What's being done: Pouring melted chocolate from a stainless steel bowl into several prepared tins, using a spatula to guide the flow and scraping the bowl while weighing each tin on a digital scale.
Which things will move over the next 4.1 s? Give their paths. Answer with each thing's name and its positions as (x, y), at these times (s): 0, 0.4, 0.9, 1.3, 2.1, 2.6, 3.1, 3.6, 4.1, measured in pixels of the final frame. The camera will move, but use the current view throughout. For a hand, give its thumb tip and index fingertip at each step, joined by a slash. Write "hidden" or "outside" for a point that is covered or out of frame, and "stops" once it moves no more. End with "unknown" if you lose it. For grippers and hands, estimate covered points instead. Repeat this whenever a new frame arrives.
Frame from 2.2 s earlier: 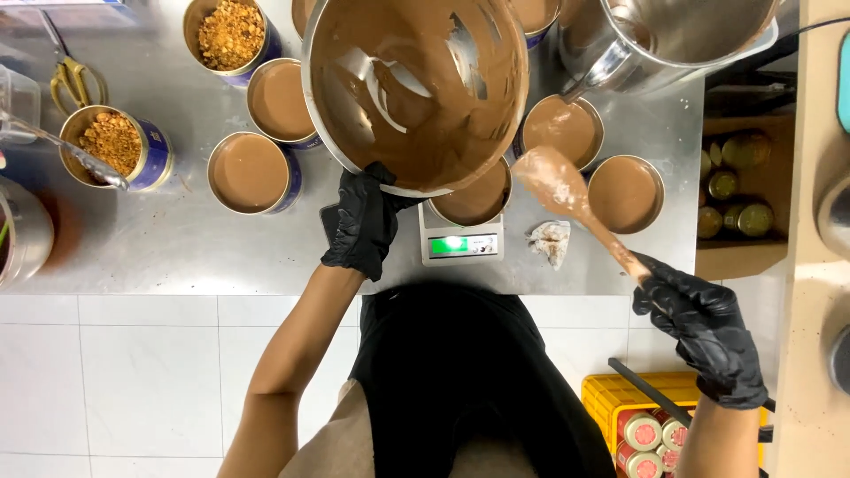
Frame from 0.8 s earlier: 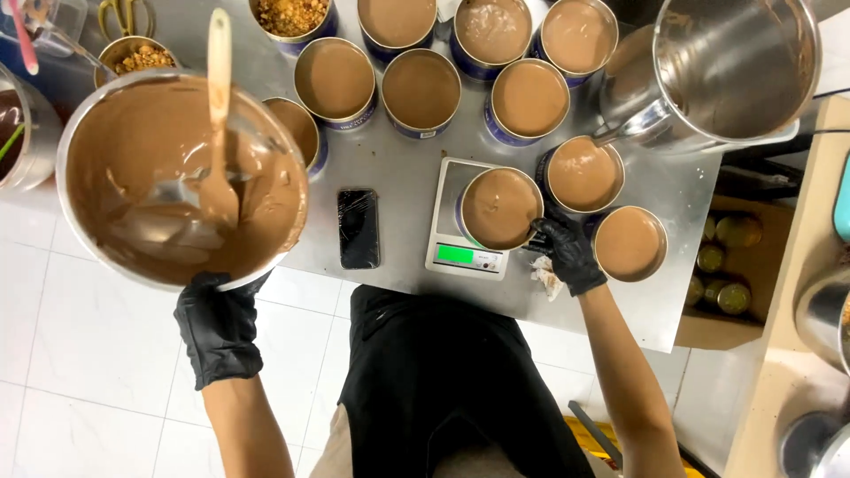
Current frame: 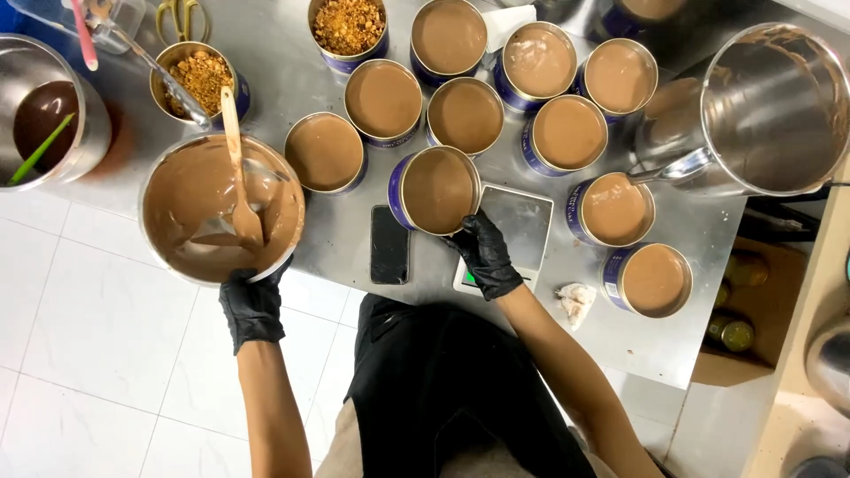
blue tin filled with chocolate: (438, 190) (429, 170) (443, 157) (443, 166) (439, 149) stops
left hand: (249, 271)/(242, 246) (247, 270)/(240, 244) (246, 271)/(242, 245) (246, 269)/(245, 247) (247, 268)/(249, 247) (248, 265)/(250, 246) (249, 267)/(251, 250) (228, 264)/(247, 253) (229, 114)/(223, 97)
right hand: (468, 220)/(459, 197) (454, 193)/(455, 174) (467, 186)/(472, 163) (462, 194)/(465, 176) (457, 187)/(444, 191) (434, 202)/(431, 198) (434, 195)/(430, 201) (567, 290)/(592, 290) (574, 312)/(577, 298)

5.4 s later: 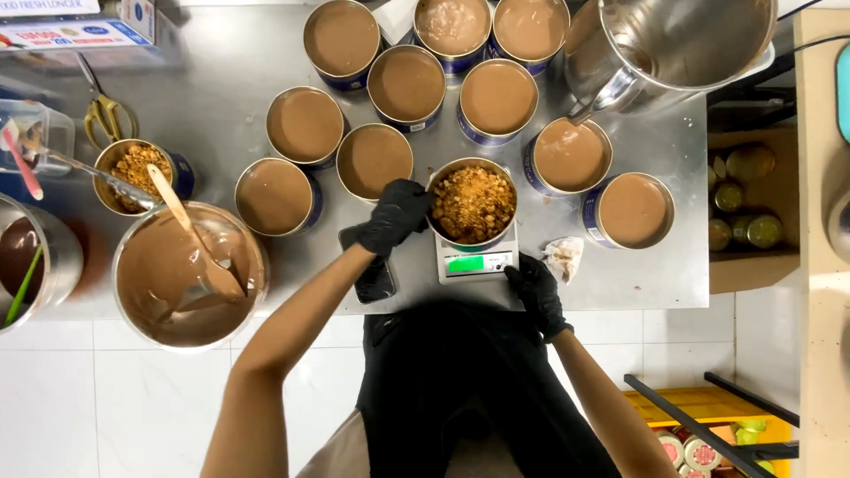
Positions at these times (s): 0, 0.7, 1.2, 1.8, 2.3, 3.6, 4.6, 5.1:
stainless steel mixing bowl with orange base: (189, 276) (189, 276) (189, 276) (190, 277) (174, 295) (446, 113) (472, 98) (471, 125)
chocolate-coated spatula with wooden handle: (198, 239) (198, 239) (198, 239) (198, 239) (198, 239) (552, 100) (530, 95) (498, 75)
left hand: (430, 198)/(425, 216) (397, 276)/(411, 279) (189, 354)/(206, 333) (204, 338)/(195, 315) (188, 386)/(161, 359) (379, 190)/(381, 159) (392, 182)/(395, 155) (372, 193)/(373, 161)
right hand: (509, 271)/(519, 259) (507, 271)/(505, 264) (500, 268)/(504, 267) (503, 266)/(506, 263) (512, 279)/(516, 258) (564, 123)/(541, 84) (580, 118)/(565, 74) (607, 105)/(548, 63)

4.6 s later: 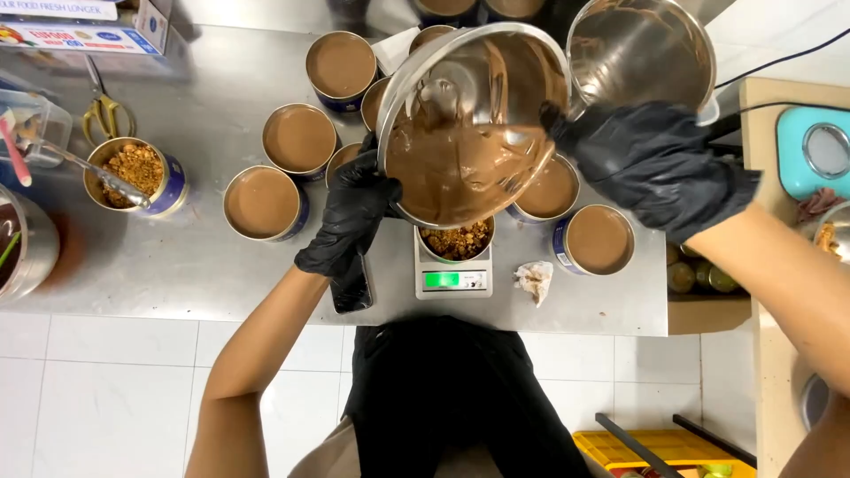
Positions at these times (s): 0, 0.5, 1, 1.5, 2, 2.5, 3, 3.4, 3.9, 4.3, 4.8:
stainless steel mixing bowl with orange base: (473, 126) (470, 149) (473, 167) (484, 175) (484, 156) (481, 147) (475, 140) (466, 150) (475, 151) (483, 159) (486, 161)
chocolate-coated spatula with wooden handle: (521, 133) (495, 112) (480, 161) (512, 131) (505, 154) (506, 156) (521, 182) (540, 168) (498, 231) (550, 199) (497, 248)
left hand: (397, 192)/(402, 168) (378, 199)/(383, 171) (377, 205)/(389, 179) (389, 211)/(399, 186) (401, 210)/(401, 192) (398, 213)/(400, 193) (396, 216)/(390, 206) (395, 226)/(382, 227) (402, 227)/(398, 224) (409, 239)/(404, 210) (411, 242)/(400, 202)
right hand: (566, 138)/(554, 103) (588, 120)/(543, 83) (588, 134)/(530, 112) (606, 124)/(545, 100) (555, 155)/(509, 125) (555, 153)/(523, 127) (566, 221)/(558, 196) (589, 223)/(580, 178) (540, 268)/(532, 247) (577, 238)/(574, 210) (532, 277)/(523, 255)

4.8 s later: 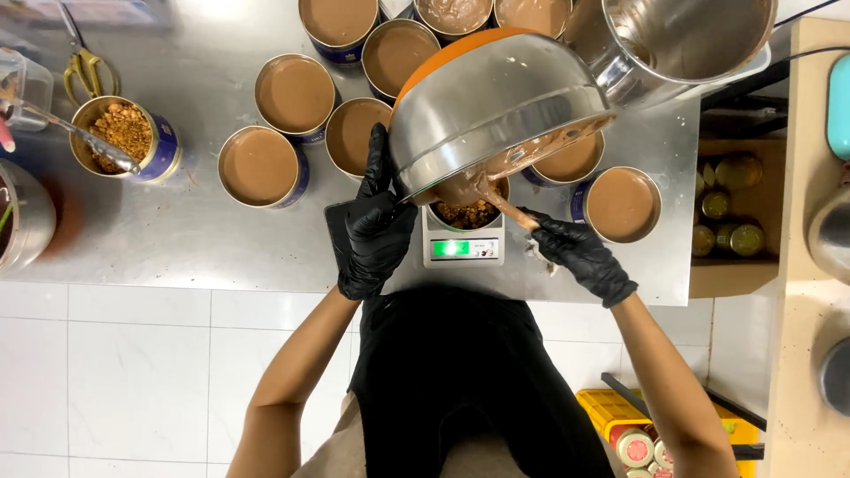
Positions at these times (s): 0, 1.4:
stainless steel mixing bowl with orange base: (495, 114) (449, 88)
chocolate-coated spatula with wooden handle: (503, 204) (527, 193)
left hand: (408, 208)/(395, 164) (372, 160)/(368, 151)
right hand: (540, 241)/(531, 216) (598, 240)/(591, 214)

